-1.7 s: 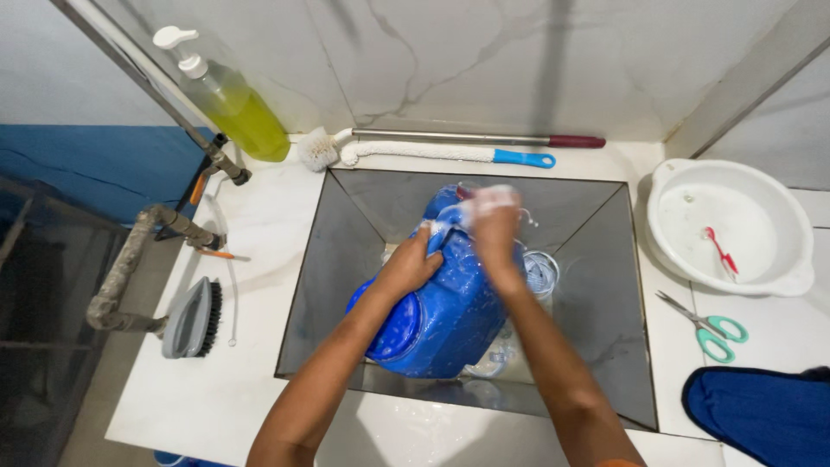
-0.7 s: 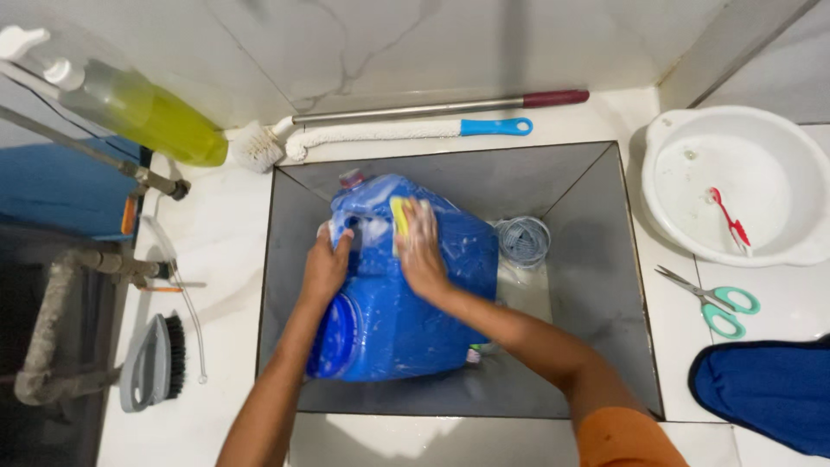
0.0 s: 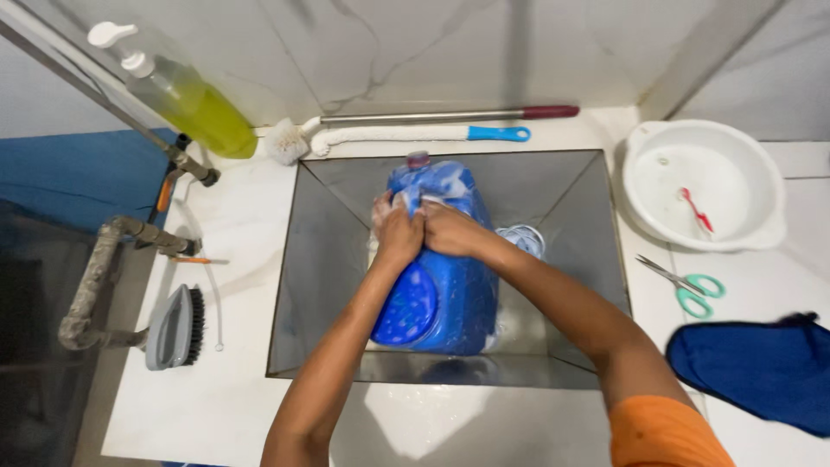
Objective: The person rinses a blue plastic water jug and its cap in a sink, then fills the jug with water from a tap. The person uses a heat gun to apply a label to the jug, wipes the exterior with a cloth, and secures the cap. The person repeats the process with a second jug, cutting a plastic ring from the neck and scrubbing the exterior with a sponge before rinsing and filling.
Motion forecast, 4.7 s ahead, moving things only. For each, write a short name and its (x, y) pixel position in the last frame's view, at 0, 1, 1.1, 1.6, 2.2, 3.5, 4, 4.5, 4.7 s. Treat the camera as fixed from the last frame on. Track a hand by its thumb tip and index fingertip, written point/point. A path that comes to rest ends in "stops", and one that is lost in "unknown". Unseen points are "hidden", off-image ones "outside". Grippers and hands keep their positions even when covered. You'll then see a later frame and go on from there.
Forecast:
blue plastic water jug: (438, 266) (471, 267) (464, 266) (462, 262) (469, 264) (423, 261) (446, 251) (445, 248) (439, 250)
round blue jug cap: (403, 305) (540, 194) (513, 193) (510, 180) (528, 208) (384, 184) (497, 179) (491, 175) (465, 171)
yellow sponge: hidden (484, 211) (544, 191) (668, 180) stops
orange valve lever: (165, 195) (165, 195) (165, 195) (165, 195) (154, 190) (146, 177) stops
left hand: (419, 211)/(397, 191) (489, 245)/(466, 236) (477, 239)/(454, 234) (453, 220)/(443, 216) (190, 162)/(185, 172) (381, 241)/(369, 241) (440, 195)/(420, 169) (423, 193)/(421, 171) (421, 200)/(414, 186)
right hand: (420, 231)/(418, 224) (516, 206)/(506, 189) (561, 202)/(554, 185) (484, 178)/(488, 146) (489, 198)/(507, 167) (412, 131)/(406, 144) (407, 126)/(402, 142) (406, 140)/(401, 153) (410, 136)/(409, 151)

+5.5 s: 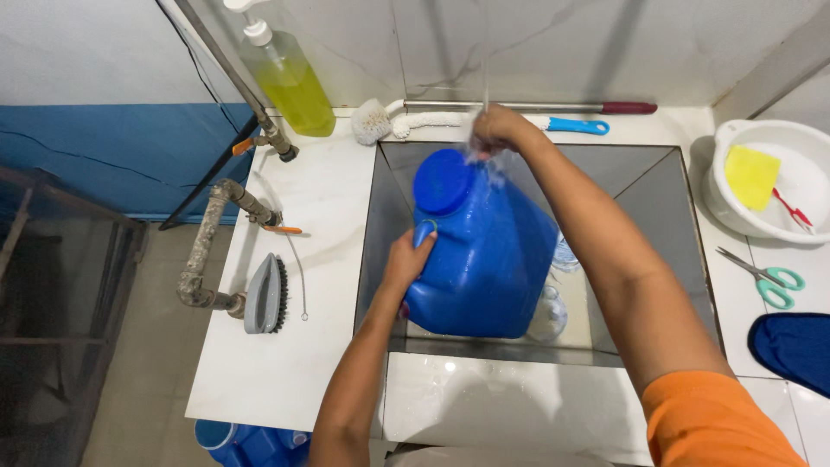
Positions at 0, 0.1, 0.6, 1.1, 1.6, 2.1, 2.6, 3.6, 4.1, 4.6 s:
blue plastic water jug: (480, 253) (487, 246) (533, 244) (555, 253) (550, 251) (503, 272) (498, 281) (497, 275) (499, 271) (509, 262)
round blue jug cap: (444, 180) (477, 176) (598, 170) (637, 221) (629, 218) (527, 148) (493, 121) (497, 121) (502, 103) (351, 211)
left hand: (435, 232)/(427, 231) (452, 221)/(438, 206) (546, 219)/(534, 199) (565, 229)/(558, 214) (552, 228)/(547, 214) (482, 267)/(479, 255) (478, 282)/(473, 270) (477, 275)/(473, 263) (478, 271)/(471, 259) (494, 270)/(482, 256)
right hand: (480, 149)/(481, 150) (469, 128)/(465, 136) (548, 168)/(583, 133) (594, 197)/(603, 193) (589, 246)/(591, 186) (559, 132)/(547, 115) (486, 148)/(483, 143) (497, 169)/(484, 161) (494, 149)/(485, 134) (345, 246)/(331, 235)

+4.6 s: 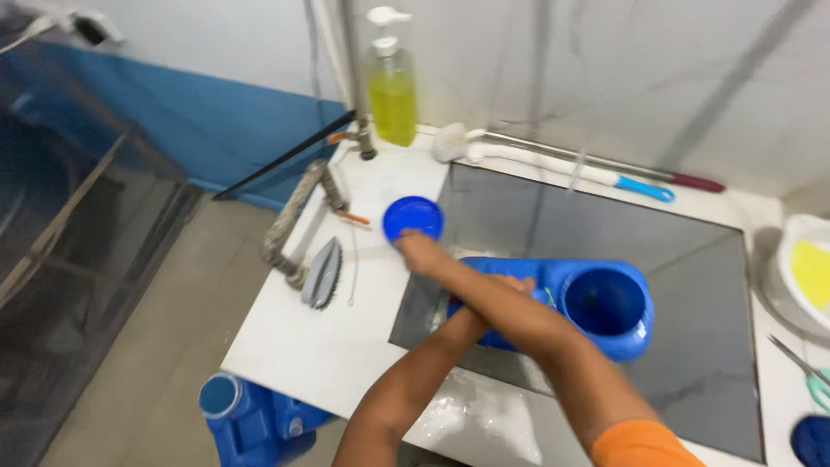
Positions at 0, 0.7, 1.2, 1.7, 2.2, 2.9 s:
blue plastic water jug: (551, 306) (542, 282) (557, 285) (586, 293) (602, 301) (589, 295)
red and white toothbrush: outside outside (706, 270) (686, 304) (668, 287) (702, 313)
left hand: (535, 310)/(525, 294) (525, 239)/(500, 237) (561, 248)/(539, 240) (609, 268)/(595, 250) (610, 274)/(613, 264) (602, 273)/(599, 264)
right hand: (399, 252)/(388, 239) outside (733, 312)/(721, 287) (683, 343)/(678, 311) (651, 344)/(661, 305) (721, 343)/(714, 321)

